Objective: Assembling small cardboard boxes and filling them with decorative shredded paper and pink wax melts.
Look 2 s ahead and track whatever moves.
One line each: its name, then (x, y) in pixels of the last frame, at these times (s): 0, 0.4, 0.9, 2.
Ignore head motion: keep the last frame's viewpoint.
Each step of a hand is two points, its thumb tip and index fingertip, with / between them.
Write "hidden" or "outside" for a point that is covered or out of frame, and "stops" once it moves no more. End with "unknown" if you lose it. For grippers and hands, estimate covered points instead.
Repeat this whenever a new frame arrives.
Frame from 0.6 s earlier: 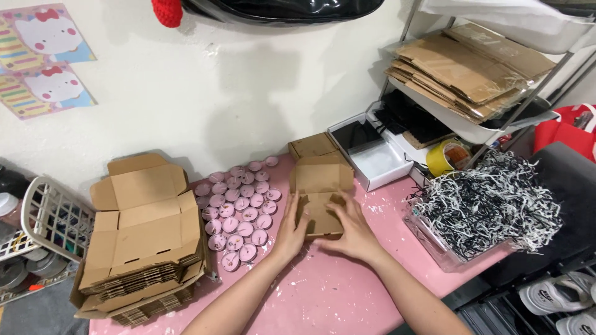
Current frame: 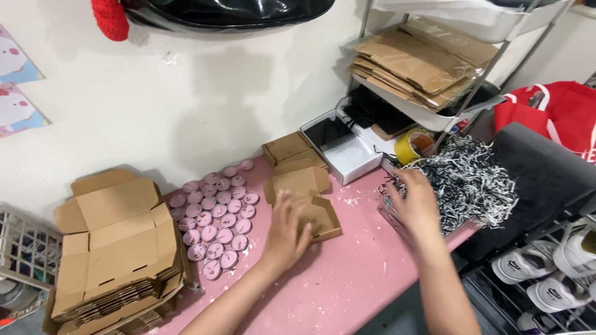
clump of black and white shredded paper: hidden hidden (426, 193) (406, 192)
left hand: (307, 222)/(299, 199) (393, 230)/(394, 212) (411, 207)/(414, 175) (379, 181)/(385, 171)
right hand: (390, 185)/(395, 171) (417, 210)/(416, 197) (420, 200)/(420, 182) (431, 204)/(432, 190)

